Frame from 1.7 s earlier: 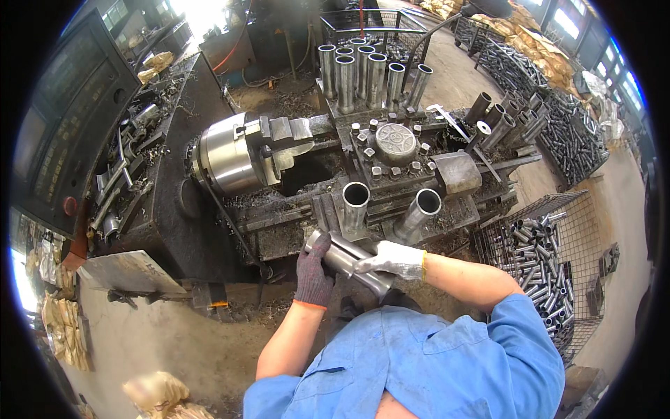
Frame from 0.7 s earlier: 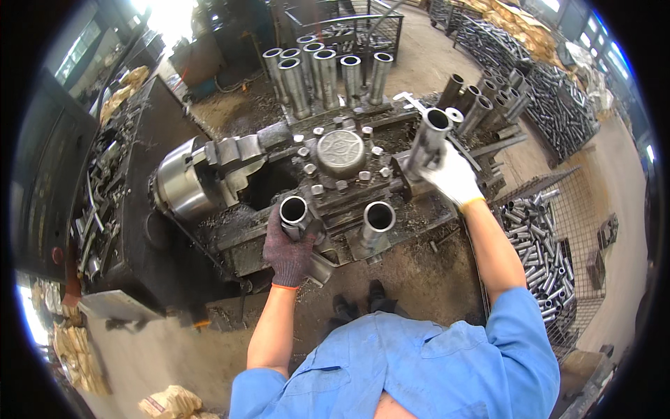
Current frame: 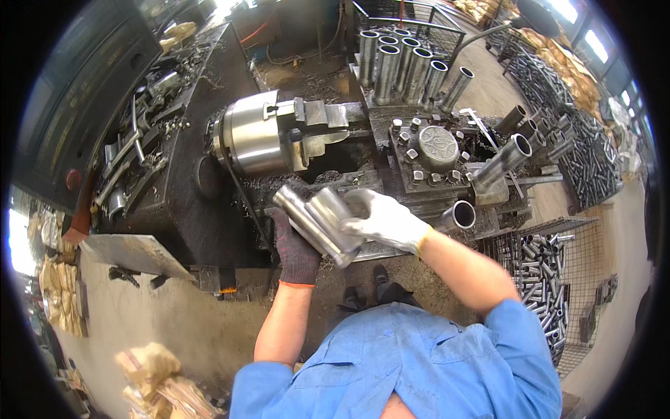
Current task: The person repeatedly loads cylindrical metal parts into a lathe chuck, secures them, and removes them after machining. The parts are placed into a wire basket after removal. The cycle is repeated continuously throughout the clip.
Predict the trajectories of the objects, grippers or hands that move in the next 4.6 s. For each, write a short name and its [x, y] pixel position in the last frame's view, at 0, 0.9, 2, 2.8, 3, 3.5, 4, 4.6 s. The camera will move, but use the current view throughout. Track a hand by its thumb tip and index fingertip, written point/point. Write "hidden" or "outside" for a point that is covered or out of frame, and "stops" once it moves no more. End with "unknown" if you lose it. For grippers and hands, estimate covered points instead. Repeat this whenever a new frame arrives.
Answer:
machined steel tube: [501, 163] [501, 163] [501, 163] [487, 148] [490, 152] outside outside outside
machined steel tube: [313, 225] [356, 124] [355, 121] [355, 121] [355, 121] hidden hidden hidden
steel half-sleeve: [334, 214] [352, 124] hidden hidden hidden hidden hidden hidden
left hand: [271, 208]/[305, 194] [290, 253]/[289, 247] [149, 233]/[123, 223] [371, 322]/[361, 320] [364, 354]/[354, 350] outside outside/[507, 414] outside
right hand: [342, 235]/[346, 212] [369, 145]/[359, 125] [490, 174]/[489, 143] [483, 157]/[490, 142] [472, 154]/[484, 128] outside outside outside

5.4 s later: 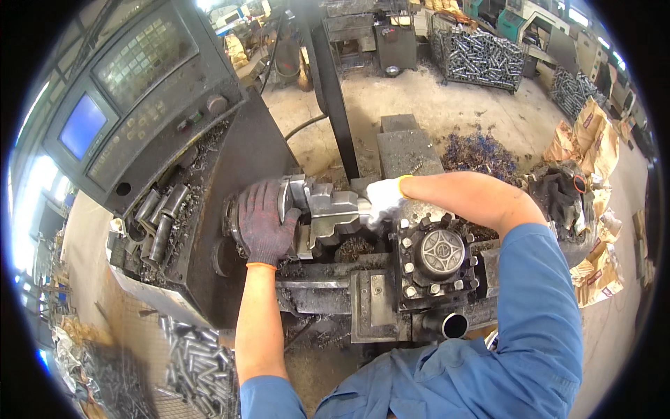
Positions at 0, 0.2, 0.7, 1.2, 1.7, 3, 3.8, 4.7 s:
machined steel tube: [442, 326] [442, 326] [442, 326] [442, 326] [442, 326] [383, 187] [359, 200] [364, 213]
steel half-sleeve: hidden [412, 194] [392, 265] [361, 333] [356, 342] [395, 192] hidden hidden
steel half-sleeve: hidden [412, 185] [411, 248] [389, 318] [389, 318] [395, 179] hidden hidden
left hand: [292, 213]/[273, 182] [290, 216]/[272, 185] [336, 283]/[320, 227] [352, 311]/[371, 309] [349, 318]/[370, 315] [278, 317]/[286, 307] [232, 348]/[240, 354] [207, 143]/[178, 118]
right hand: [377, 224]/[384, 216] [436, 210]/[436, 184] [403, 326]/[420, 257] [390, 362]/[401, 358] [493, 352]/[505, 339] [419, 198]/[405, 167] [373, 218]/[359, 191] [454, 313]/[446, 293]

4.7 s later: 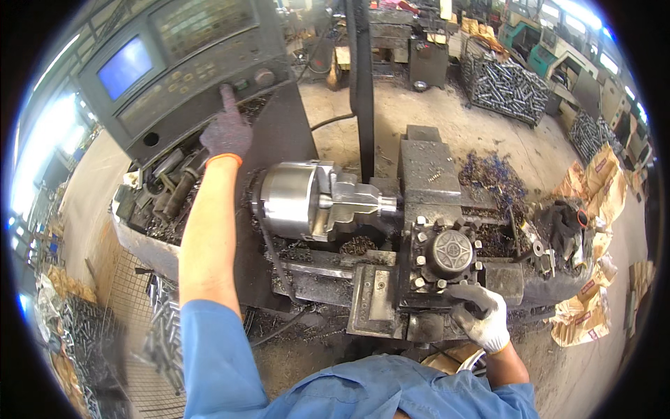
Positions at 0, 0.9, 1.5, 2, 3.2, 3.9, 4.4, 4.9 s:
right hand: [455, 313]/[450, 292] outside unknown

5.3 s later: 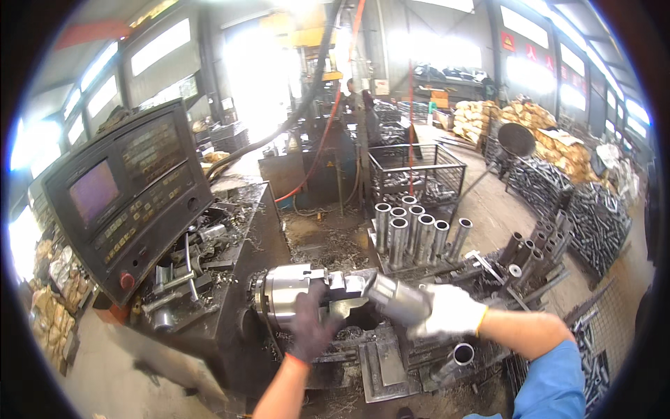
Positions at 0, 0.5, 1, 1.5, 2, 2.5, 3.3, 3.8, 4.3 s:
machined steel tube: [399, 301] [382, 387] [469, 372] [446, 368] stops
machined steel tube: [453, 361] [453, 361] [453, 361] [365, 399] [344, 390] [380, 281] [379, 292] [374, 287] [374, 287]
steel half-sleeve: [396, 309] [372, 395] [395, 376] [349, 410] [335, 397] [381, 293] [376, 299] hidden hidden
steel half-sleeve: [403, 296] [390, 376] [390, 376] [390, 376] [373, 375] [381, 280] [375, 291] hidden hidden
left hand: [349, 317]/[326, 288] [365, 380]/[365, 373] [426, 386]/[409, 364] [330, 386]/[346, 381] [303, 371]/[339, 366] [335, 367]/[331, 354] outside [222, 415]/[211, 412] [164, 267]/[141, 245]
right hand: [411, 335]/[420, 309] [392, 418]/[395, 410] [464, 398]/[454, 370] [433, 395]/[438, 383] [377, 386]/[381, 368] [406, 295]/[395, 270] [396, 303]/[388, 292] [435, 280]/[430, 260] [493, 340]/[493, 326]

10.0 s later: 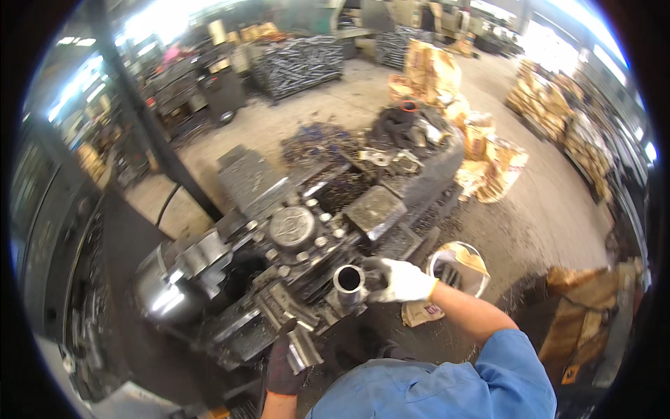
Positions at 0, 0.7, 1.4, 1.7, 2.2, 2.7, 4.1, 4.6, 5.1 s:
machined steel tube: [349, 287] [221, 344] [240, 219] [244, 230] [234, 237] [222, 236] hidden hidden hidden
steel half-sleeve: [303, 349] [243, 345] [254, 221] [258, 233] hidden hidden hidden hidden hidden
steel half-sleeve: [300, 316] [250, 314] [248, 213] [252, 225] hidden hidden hidden hidden hidden
left hand: [277, 333]/[292, 323] [213, 336]/[230, 315] [187, 289]/[160, 264] [252, 392]/[247, 387] outside outside/[230, 418] outside [549, 326]/[557, 322] [532, 397]/[541, 392]
right hand: [371, 294]/[367, 265] [261, 333]/[258, 303] [272, 215]/[258, 201] [273, 233]/[264, 219] [257, 247]/[243, 229] [245, 244]/[226, 224] outside outside outside

